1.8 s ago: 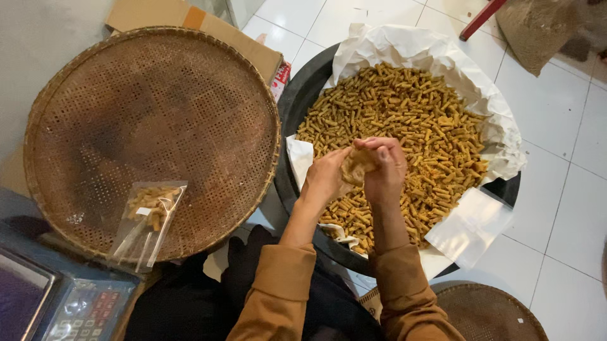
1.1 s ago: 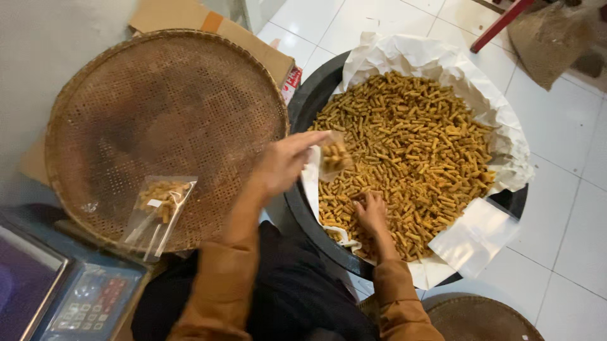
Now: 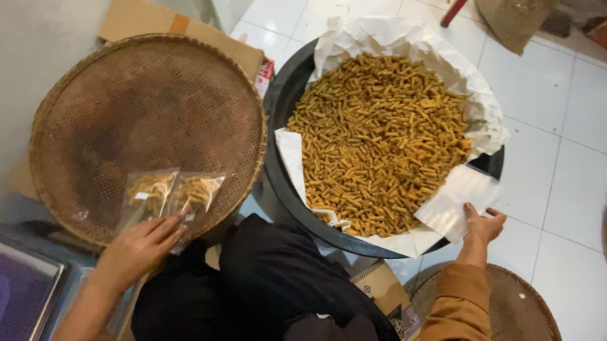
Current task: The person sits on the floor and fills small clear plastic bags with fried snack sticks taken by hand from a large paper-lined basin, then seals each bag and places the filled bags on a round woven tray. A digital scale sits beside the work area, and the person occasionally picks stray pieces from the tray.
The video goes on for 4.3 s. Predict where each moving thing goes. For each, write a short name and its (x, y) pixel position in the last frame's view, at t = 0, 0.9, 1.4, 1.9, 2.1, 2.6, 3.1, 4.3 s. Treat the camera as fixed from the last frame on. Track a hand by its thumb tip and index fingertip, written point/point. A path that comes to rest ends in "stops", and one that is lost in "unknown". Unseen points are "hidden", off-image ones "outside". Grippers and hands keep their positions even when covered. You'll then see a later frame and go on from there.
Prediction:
clear plastic snack bag: (193, 203) (179, 205) stops
clear plastic snack bag: hidden hidden hidden (463, 199) (470, 193) (377, 183) (365, 188) (357, 186)
left hand: (161, 245)/(182, 224) (147, 242)/(140, 231) (214, 228)/(211, 218) (357, 185)/(355, 178) (343, 182)/(345, 176) (352, 170)/(339, 160) (334, 160)/(337, 157) (361, 177)/(349, 183)
right hand: (463, 201)/(490, 209) (482, 202)/(497, 200) (469, 196)/(493, 203) (492, 198)/(489, 201) (497, 194)/(497, 196) (405, 174)/(406, 175) (395, 184)/(391, 184) (398, 146)/(395, 140)

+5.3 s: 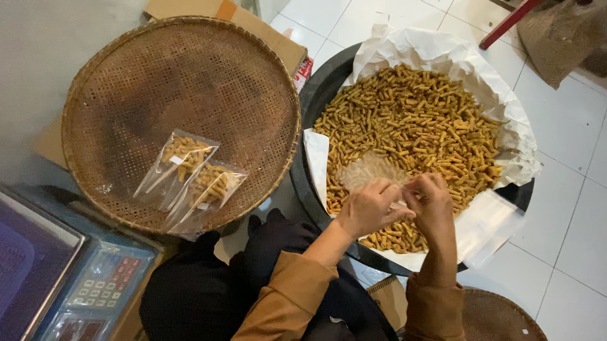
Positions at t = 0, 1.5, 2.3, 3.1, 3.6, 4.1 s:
clear plastic snack bag: (372, 177) (374, 183) (344, 130) (354, 128) (361, 140) (371, 162)
left hand: (409, 216)/(393, 198) (374, 193)/(376, 191) (330, 144)/(338, 125) (341, 139)/(348, 120) (353, 150)/(357, 134) (359, 167)/(360, 163)
right hand: (403, 190)/(409, 188) (371, 226)/(371, 197) (401, 125)/(402, 118) (331, 183)/(334, 168) (364, 178)/(367, 175) (436, 158)/(420, 153)

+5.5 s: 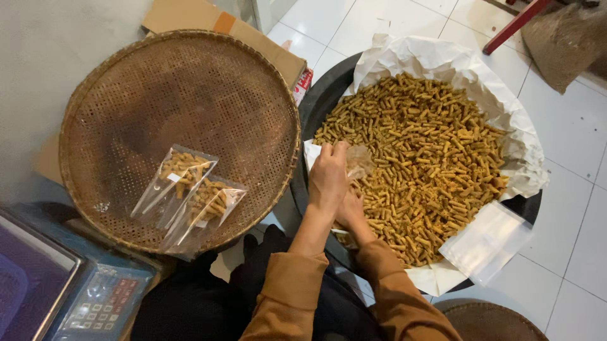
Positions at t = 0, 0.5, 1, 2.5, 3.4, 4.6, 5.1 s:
clear plastic snack bag: (357, 162) (362, 172) (368, 178) (357, 164) (360, 173) (365, 171) (365, 170)
left hand: (340, 157)/(342, 143) (347, 170)/(360, 152) (357, 174)/(367, 158) (336, 163)/(347, 143) (344, 169)/(358, 151) stops
right hand: (320, 202)/(331, 181) (369, 184)/(369, 185) (453, 169)/(438, 162) (334, 198)/(349, 174) (386, 181)/(382, 188) (386, 177)/(390, 179) (346, 212)/(348, 201)

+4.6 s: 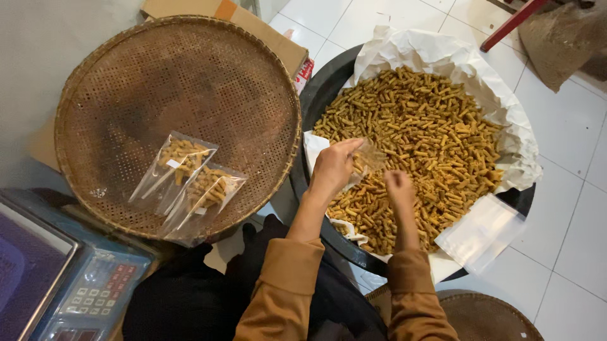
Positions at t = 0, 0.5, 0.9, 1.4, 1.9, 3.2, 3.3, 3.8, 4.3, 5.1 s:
clear plastic snack bag: (366, 160) (366, 159) (366, 162) (361, 166) (313, 138) (121, 166) (121, 166) (127, 172) stops
clear plastic snack bag: hidden hidden hidden hidden hidden hidden hidden (484, 230) (487, 231) (365, 199)
left hand: (349, 155)/(361, 138) (348, 155)/(359, 137) (347, 160)/(362, 140) (341, 164)/(356, 143) (286, 138)/(290, 118) (66, 178)/(51, 181) (68, 174)/(56, 172) (116, 170)/(83, 162) (359, 177)/(360, 163) (356, 175)/(361, 173)
right hand: (385, 169)/(389, 171) (344, 203)/(346, 192) (390, 187)/(388, 185) (393, 179)/(387, 176) (370, 230)/(370, 226) (455, 221)/(462, 217) (471, 223)/(498, 224) (492, 234)/(533, 245) (514, 223)/(514, 229) (389, 204)/(387, 205)

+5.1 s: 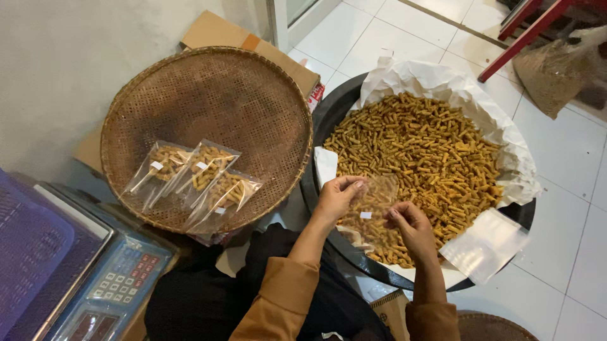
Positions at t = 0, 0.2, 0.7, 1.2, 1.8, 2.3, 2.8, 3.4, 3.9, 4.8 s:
clear plastic snack bag: (370, 206) (369, 208) (369, 210) (379, 209) (382, 204) (378, 197) (368, 165) (361, 158) (361, 163) (368, 174)
left hand: (361, 182)/(366, 181) (363, 183)/(365, 184) (375, 193)/(359, 195) (383, 206)/(372, 200) (390, 210)/(379, 200) (366, 197)/(365, 195) (358, 175)/(368, 164) (353, 171)/(360, 158) (354, 173)/(360, 161) (363, 185)/(368, 180)
right hand: (393, 212)/(391, 213) (391, 212)/(388, 212) (391, 207)/(400, 187) (389, 216)/(395, 213) (383, 216)/(386, 207) (370, 227)/(365, 210) (398, 170)/(404, 157) (337, 203)/(343, 181) (351, 208)/(355, 200) (419, 168)/(409, 164)

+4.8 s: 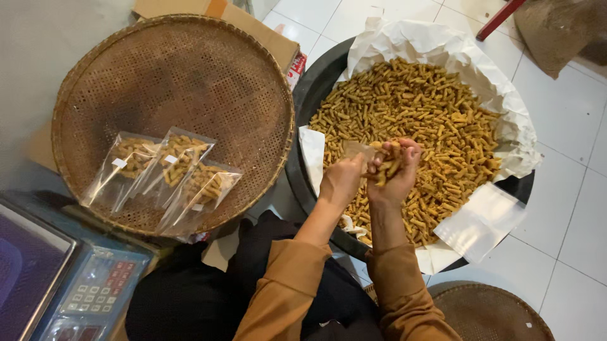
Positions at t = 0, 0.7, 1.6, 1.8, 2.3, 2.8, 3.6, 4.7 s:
left hand: (353, 167)/(359, 160) (353, 161)/(354, 157) (342, 155)/(345, 145) (344, 156)/(346, 144) (343, 153)/(345, 140) (342, 156)/(347, 141) (350, 156)/(361, 145) (336, 152)/(340, 130)
right hand: (413, 148)/(402, 144) (393, 169)/(377, 172) (377, 161)/(383, 157) (355, 171)/(371, 158) (340, 185)/(352, 163) (326, 198)/(327, 179) (429, 155)/(416, 157) (360, 140)/(369, 138)

